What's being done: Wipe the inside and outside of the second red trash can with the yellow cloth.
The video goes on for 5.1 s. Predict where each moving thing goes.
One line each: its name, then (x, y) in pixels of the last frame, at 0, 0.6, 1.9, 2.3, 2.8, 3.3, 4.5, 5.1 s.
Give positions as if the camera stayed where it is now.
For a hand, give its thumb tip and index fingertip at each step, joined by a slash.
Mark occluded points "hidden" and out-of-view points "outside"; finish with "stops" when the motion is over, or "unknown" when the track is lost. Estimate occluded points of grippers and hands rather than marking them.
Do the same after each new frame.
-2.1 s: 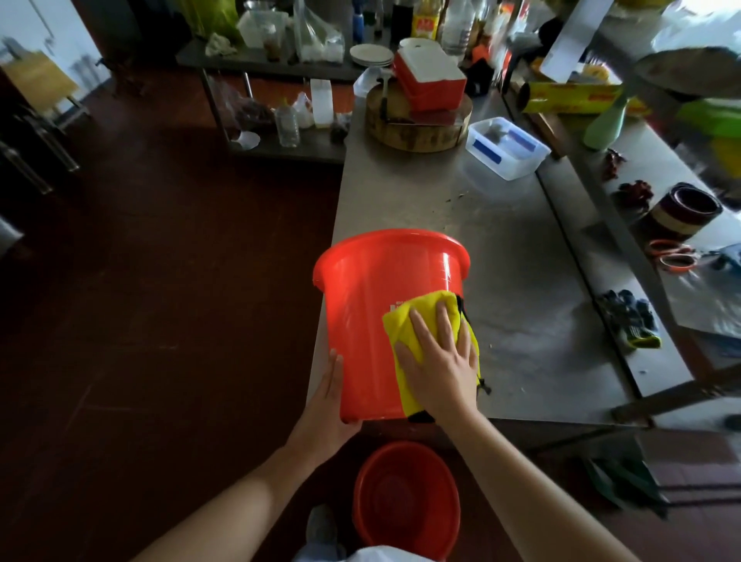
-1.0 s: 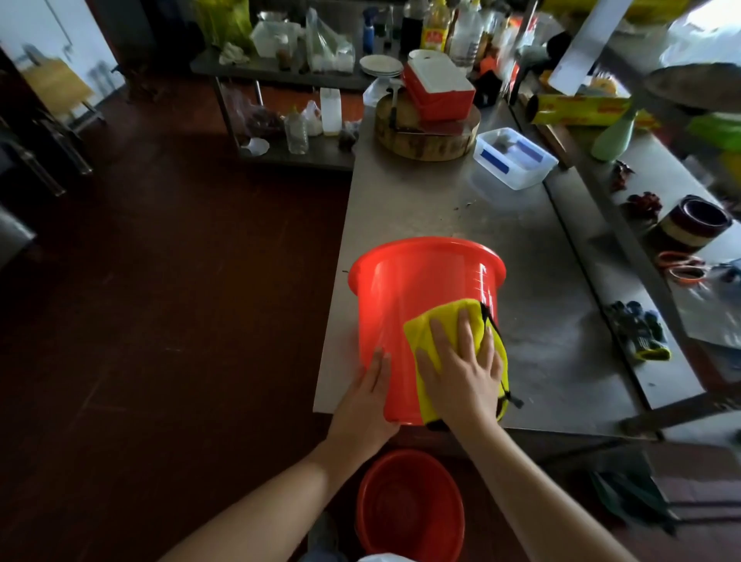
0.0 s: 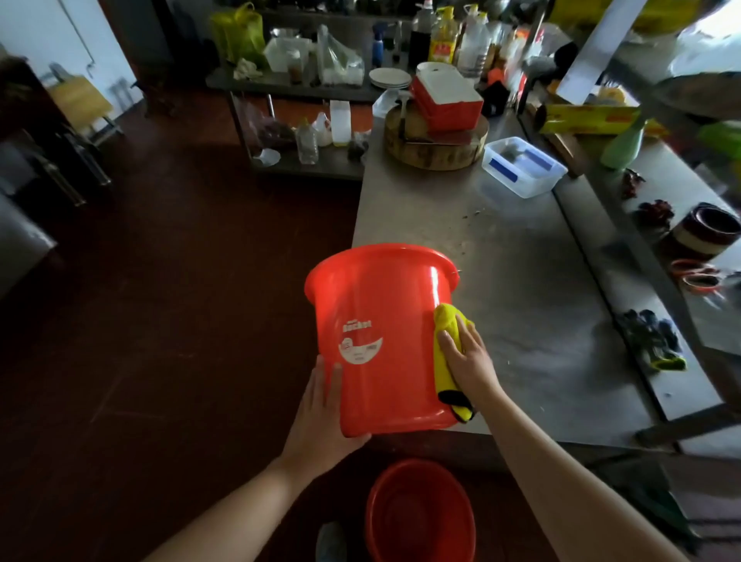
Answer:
red plastic bucket with wire handle: (386, 337) (404, 340) (427, 334) (435, 332) stops
yellow cloth with black trim: (454, 357) (464, 358) (460, 302) (484, 304) (482, 312) (463, 334) (490, 360) (464, 380)
left hand: (375, 430)/(335, 361) (407, 440)/(372, 365) (409, 422)/(390, 356) (423, 419)/(406, 353) (420, 419)/(399, 352) (432, 417)/(411, 348) (428, 422)/(405, 350) (440, 425)/(409, 351)
right hand: (439, 332)/(455, 314) (443, 343)/(456, 314) (433, 289)/(452, 268) (458, 283)/(478, 269) (460, 295)/(480, 277) (423, 328)/(435, 303) (475, 344)/(491, 324) (431, 387)/(440, 354)

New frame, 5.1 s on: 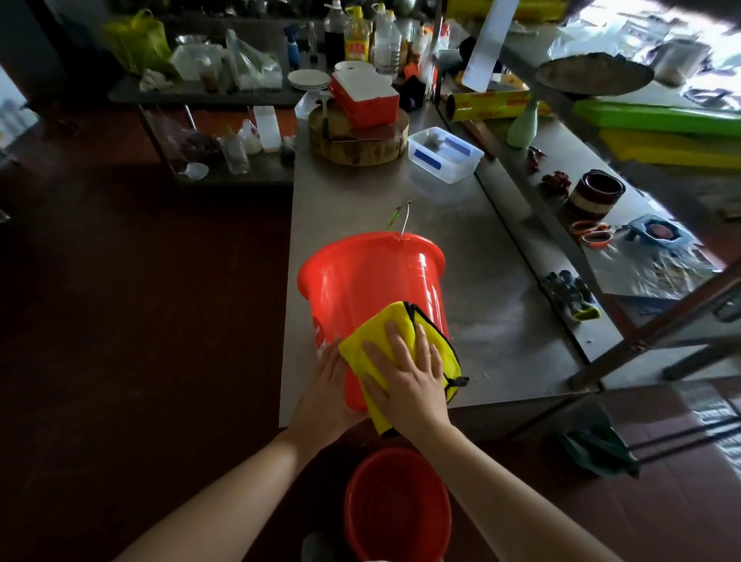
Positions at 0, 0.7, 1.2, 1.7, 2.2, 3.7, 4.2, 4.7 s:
red plastic bucket with wire handle: (375, 320) (384, 318) (373, 317) (374, 315) (367, 318) (326, 319) (389, 334) (386, 330)
yellow cloth with black trim: (401, 360) (420, 374) (396, 280) (412, 359) (397, 305) (357, 278) (413, 307) (398, 307)
left hand: (385, 408)/(348, 343) (389, 394)/(365, 338) (376, 402)/(347, 338) (372, 403)/(341, 345) (356, 407)/(327, 344) (322, 408)/(283, 344) (367, 427)/(349, 362) (389, 424)/(356, 350)
right hand: (371, 373)/(376, 340) (384, 387)/(396, 353) (359, 276)/(373, 252) (378, 370)/(392, 336) (364, 295)/(380, 268) (328, 271)/(342, 247) (385, 308)/(396, 276) (365, 312)/(375, 276)

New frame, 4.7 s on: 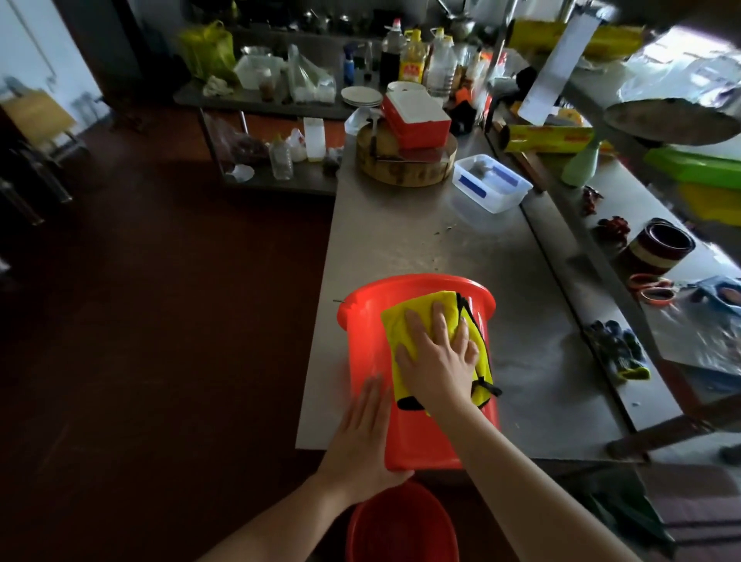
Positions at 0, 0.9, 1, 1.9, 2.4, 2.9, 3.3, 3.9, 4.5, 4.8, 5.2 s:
red plastic bucket with wire handle: (419, 369) (406, 351) (406, 350) (392, 342) (409, 339) (413, 340) (414, 339) stops
yellow cloth with black trim: (435, 346) (457, 325) (460, 328) (404, 306) (451, 320) (467, 335) (455, 356) (488, 388) (474, 394) (466, 406) (445, 353)
left hand: (412, 472)/(386, 386) (381, 447)/(366, 371) (381, 446)/(366, 370) (395, 436)/(360, 360) (411, 434)/(393, 354) (417, 431)/(388, 353) (421, 432)/(396, 354) (420, 432)/(390, 350) (425, 434)/(389, 349) (430, 432)/(395, 349) (427, 432)/(399, 353)
right hand: (400, 348)/(415, 311) (444, 305)/(460, 291) (449, 304)/(465, 294) (378, 314)/(384, 285) (426, 311)/(443, 289) (454, 324)/(469, 308) (421, 356)/(436, 326) (481, 359)/(493, 347) (449, 392)/(466, 363) (431, 417)/(447, 383) (408, 353)/(423, 322)

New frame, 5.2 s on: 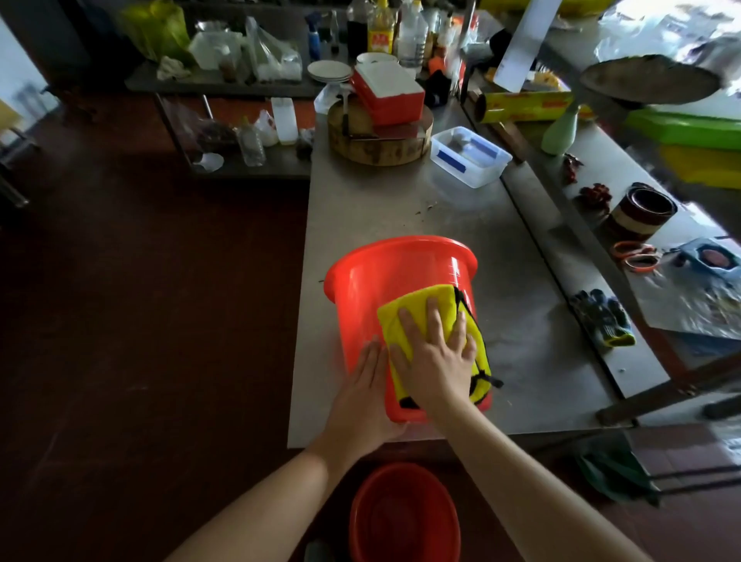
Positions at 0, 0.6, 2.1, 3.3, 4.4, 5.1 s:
red plastic bucket with wire handle: (405, 328) (400, 326) (383, 326) (351, 332) (414, 350) (395, 335)
yellow cloth with black trim: (433, 342) (427, 323) (428, 382) (402, 381) (442, 324) (418, 300)
left hand: (419, 425)/(385, 346) (404, 420)/(371, 345) (406, 433)/(370, 345) (354, 440)/(308, 353) (403, 449)/(372, 369) (392, 430)/(353, 349)
right hand: (394, 345)/(408, 312) (391, 324)/(407, 292) (394, 390)/(411, 351) (370, 385)/(388, 345) (405, 321)/(420, 286) (387, 298)/(402, 268)

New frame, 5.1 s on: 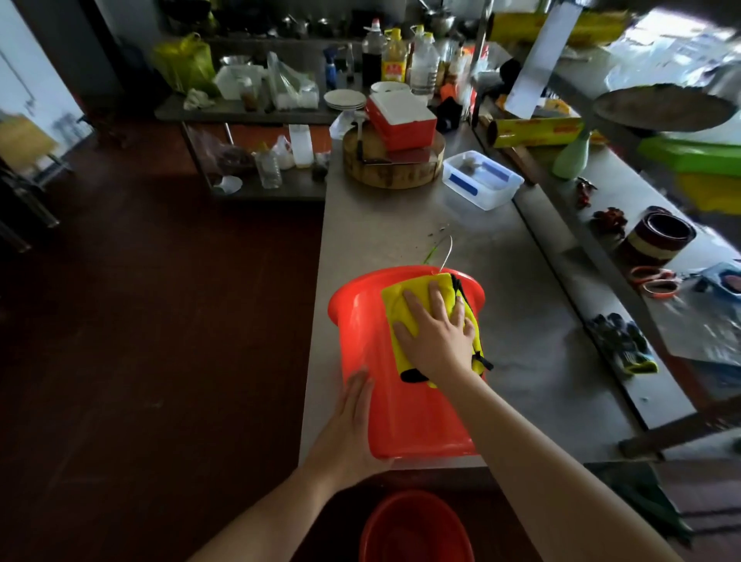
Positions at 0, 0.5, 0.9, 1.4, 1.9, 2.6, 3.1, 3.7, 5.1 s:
red plastic bucket with wire handle: (409, 360) (413, 356) (410, 357) (405, 354) (416, 353) (426, 361) (421, 363) stops
yellow cloth with black trim: (432, 326) (442, 329) (451, 322) (420, 326) (434, 318) (443, 349) (491, 382) (448, 368) (445, 412)
left hand: (406, 459)/(367, 374) (416, 453)/(376, 372) (413, 454)/(376, 373) (408, 452)/(370, 371) (407, 446)/(382, 365) (422, 459)/(392, 374) (418, 464)/(382, 378) (414, 463)/(379, 377) (424, 480)/(387, 388)
right hand: (401, 323)/(415, 293) (403, 320)/(421, 291) (423, 312)/(441, 287) (377, 330)/(387, 299) (406, 323)/(416, 290) (406, 351)/(419, 318) (488, 344)/(497, 339) (418, 374)/(431, 338) (404, 432)/(411, 393)

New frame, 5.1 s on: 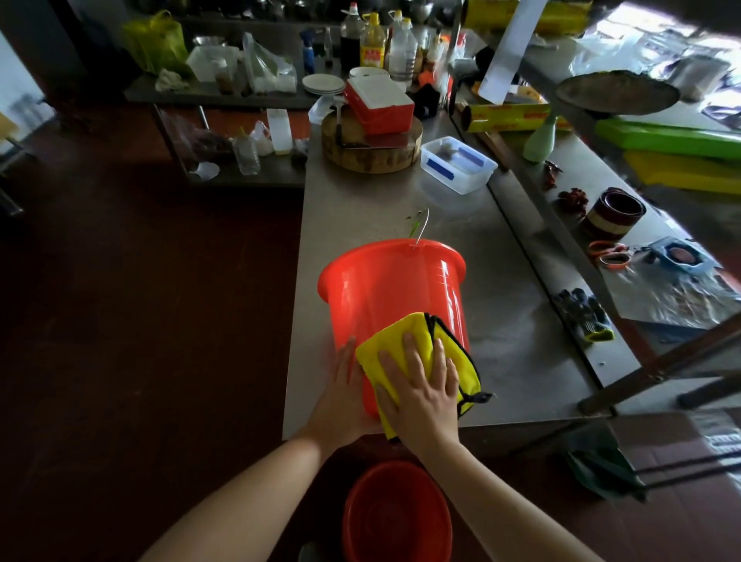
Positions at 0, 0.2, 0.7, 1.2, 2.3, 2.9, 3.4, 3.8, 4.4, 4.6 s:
red plastic bucket with wire handle: (395, 328) (390, 328) (368, 330) (346, 328) (357, 323) (357, 322) (372, 321) (392, 320) (415, 395) (421, 397)
yellow cloth with black trim: (418, 370) (432, 369) (427, 375) (371, 310) (392, 360) (394, 293) (436, 363) (466, 305) (421, 303) (421, 302)
left hand: (399, 432)/(366, 353) (392, 427)/(354, 347) (370, 429)/(336, 349) (358, 420)/(335, 344) (374, 417)/(344, 347) (371, 413)/(351, 337) (403, 402)/(376, 324) (424, 331)/(367, 284) (365, 330)/(355, 334) (401, 377)/(381, 339)
right hand: (380, 389)/(387, 355) (405, 383)/(415, 347) (404, 373)/(417, 339) (341, 315)/(350, 284) (358, 361)/(369, 329) (366, 290)/(381, 265) (414, 359)/(428, 326) (434, 312)/(455, 276) (381, 308)/(386, 281) (384, 306)/(386, 282)

